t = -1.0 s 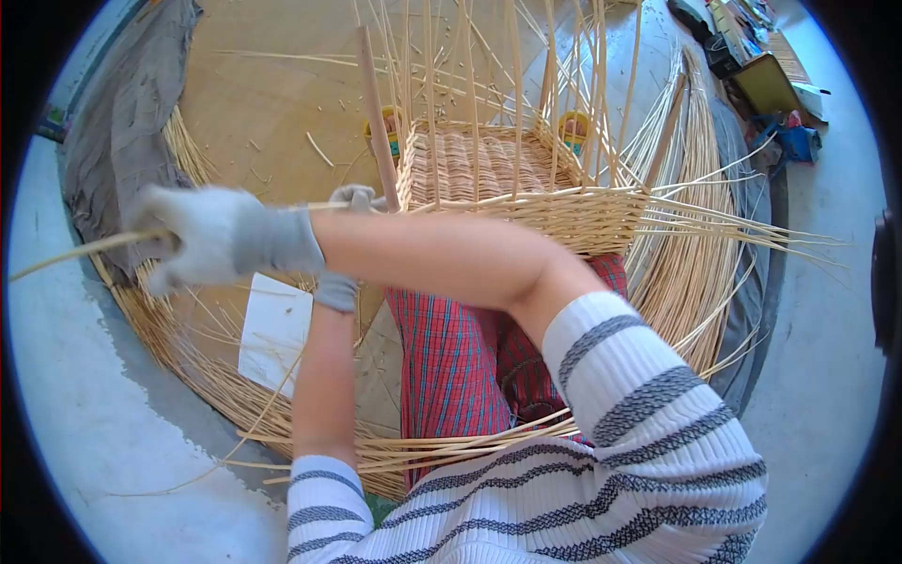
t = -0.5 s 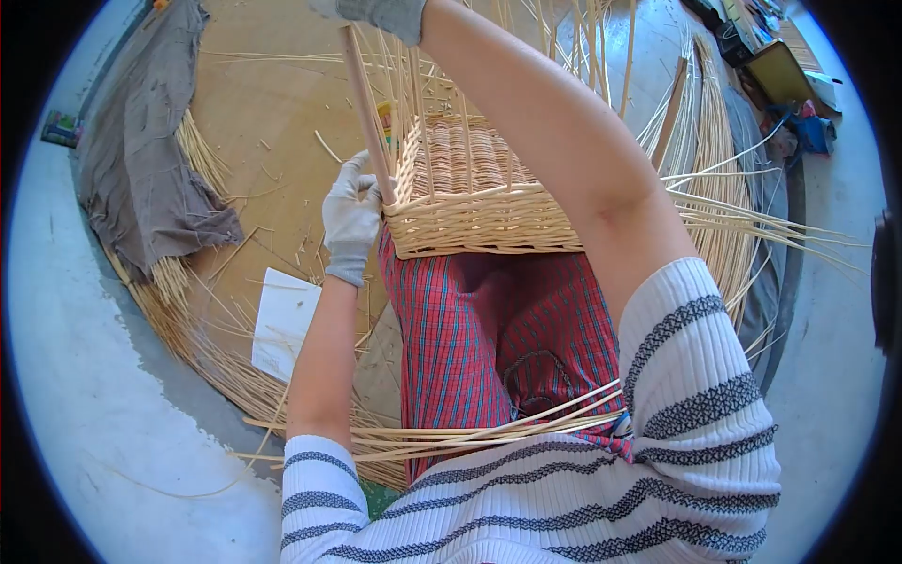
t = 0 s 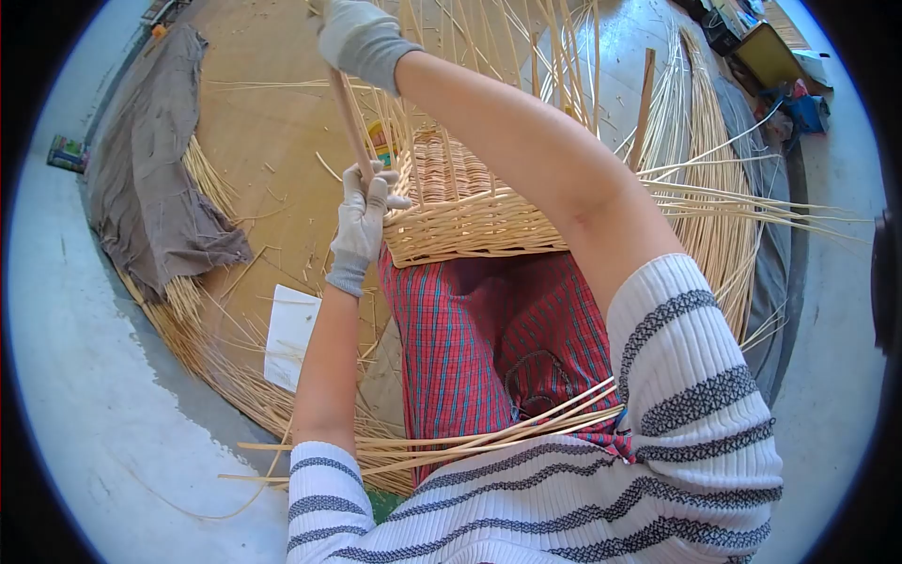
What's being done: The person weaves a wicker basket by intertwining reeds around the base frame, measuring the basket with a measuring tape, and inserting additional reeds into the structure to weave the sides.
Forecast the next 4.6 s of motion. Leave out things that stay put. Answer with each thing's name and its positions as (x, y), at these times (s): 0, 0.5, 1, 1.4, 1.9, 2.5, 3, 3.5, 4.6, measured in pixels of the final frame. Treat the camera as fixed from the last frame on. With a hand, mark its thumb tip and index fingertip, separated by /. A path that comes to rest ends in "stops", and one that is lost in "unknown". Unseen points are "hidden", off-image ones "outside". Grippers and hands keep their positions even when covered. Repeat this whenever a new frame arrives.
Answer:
wicker basket: (472, 197) (477, 199) (490, 198) (485, 200) (493, 198) (489, 199) (513, 203) (515, 192) (499, 200)
long weaving reed: (321, 21) (312, 13) (517, 127) (606, 190) (414, 79) (621, 154) (502, 207) (606, 170) (685, 180)
left hand: (384, 178)/(384, 168) (383, 173)/(377, 183) (381, 168)/(399, 177) (371, 172)/(377, 170) (430, 187)/(429, 196) (444, 195)/(435, 202) (443, 183)/(426, 188) (504, 180)/(496, 191) (570, 166)/(564, 172)
right hand: (314, 22)/(314, 16) (313, 35)/(316, 26) (587, 45)/(569, 22) (615, 180)/(606, 174) (409, 100)/(401, 86) (551, 149)/(551, 136) (496, 218)/(493, 208) (588, 153)/(597, 136) (653, 129)/(669, 105)

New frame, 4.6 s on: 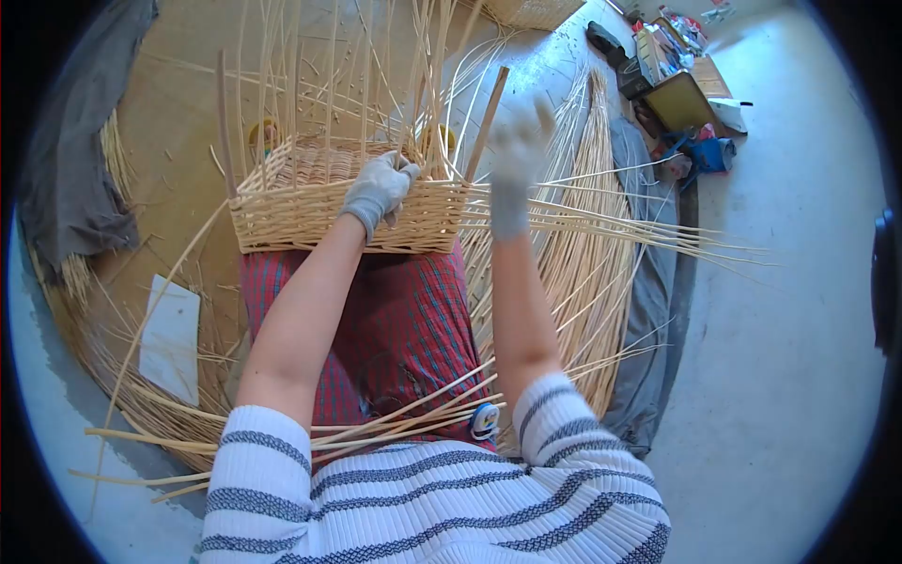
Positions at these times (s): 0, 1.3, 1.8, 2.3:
long weaving reed: (138, 336) (203, 256) (392, 185) (328, 54)
left hand: (416, 166)/(411, 173) (207, 130)/(237, 168) (260, 186)/(248, 176) (264, 183)/(250, 182)
right hand: (499, 132)/(521, 112) (206, 263)/(214, 255) (350, 180)/(355, 180) (315, 105)/(335, 77)

